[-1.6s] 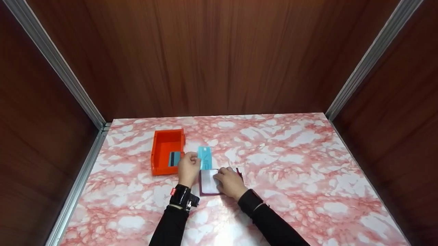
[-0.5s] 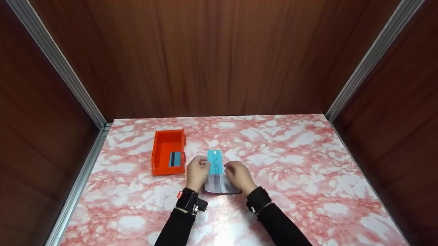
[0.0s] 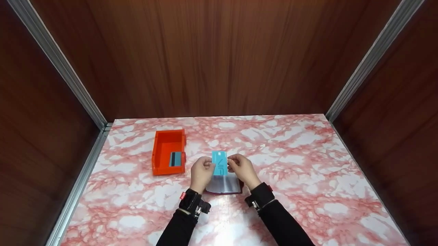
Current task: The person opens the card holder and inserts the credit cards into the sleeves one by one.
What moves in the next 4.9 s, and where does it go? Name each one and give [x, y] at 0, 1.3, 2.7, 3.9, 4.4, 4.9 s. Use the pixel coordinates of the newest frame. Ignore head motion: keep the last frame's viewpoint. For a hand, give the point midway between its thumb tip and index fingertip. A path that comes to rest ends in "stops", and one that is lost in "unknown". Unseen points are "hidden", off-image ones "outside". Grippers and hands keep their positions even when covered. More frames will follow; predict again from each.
teal credit card: [220, 163] [223, 164] [225, 178] [220, 179] [217, 180] [212, 181]
left hand: [217, 160] [216, 161] [205, 174] stops
right hand: [232, 158] [232, 160] [232, 171] [229, 174] [225, 175] [222, 174]

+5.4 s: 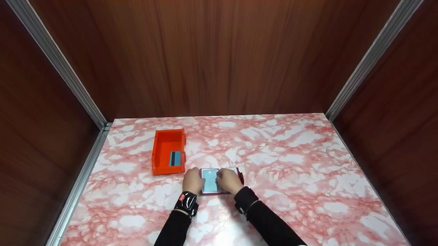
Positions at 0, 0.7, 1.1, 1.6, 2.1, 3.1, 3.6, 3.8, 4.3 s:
right hand: [221, 175] [232, 167] [236, 168] [238, 170] [238, 171] [229, 174] [225, 176] [223, 176] [218, 178]

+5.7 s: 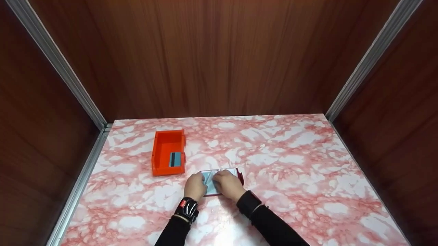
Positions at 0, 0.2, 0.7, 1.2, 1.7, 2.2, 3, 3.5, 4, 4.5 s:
left hand: [208, 181] [208, 181] [208, 182] [208, 181] [208, 180] [208, 180] [201, 171] [186, 159] [178, 155] [178, 157]

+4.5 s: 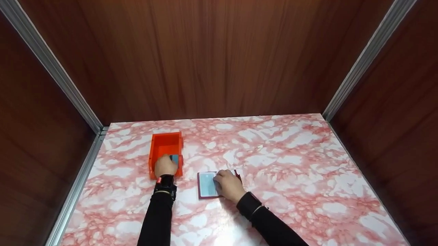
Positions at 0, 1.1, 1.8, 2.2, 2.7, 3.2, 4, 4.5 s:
teal credit card with black stripe: [174, 160] [174, 160] [174, 160] [174, 159] [174, 159] [169, 151] [182, 138] [192, 146]
left hand: [176, 159] [178, 159] [177, 160] [174, 158] [174, 159] [169, 149] [180, 136] [190, 142]

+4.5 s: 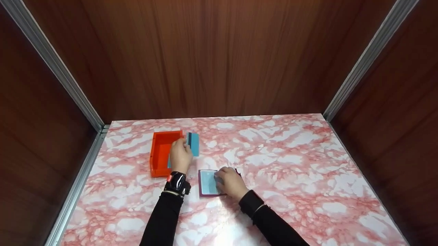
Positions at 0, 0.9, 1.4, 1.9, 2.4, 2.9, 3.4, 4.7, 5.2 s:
teal credit card with black stripe: [193, 144] [215, 162] [218, 164] [219, 165] [223, 169] [223, 176] [223, 178] [218, 181] [213, 181]
left hand: [191, 141] [213, 157] [215, 160] [215, 162] [208, 166] [206, 173] stops
right hand: [220, 176] [225, 161] [227, 161] [228, 162] [232, 165] [232, 170] [231, 172] [226, 176] [224, 177]

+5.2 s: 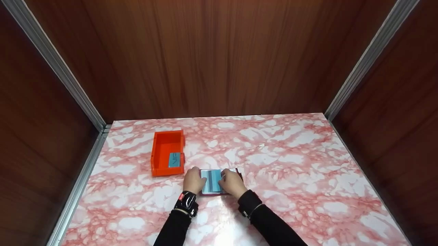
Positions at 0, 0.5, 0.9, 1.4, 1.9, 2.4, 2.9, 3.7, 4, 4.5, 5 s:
right hand: [224, 176] [222, 178] [220, 179] [226, 171] [232, 170] [234, 171] [234, 173] [228, 175] [225, 176] [221, 178] [220, 179]

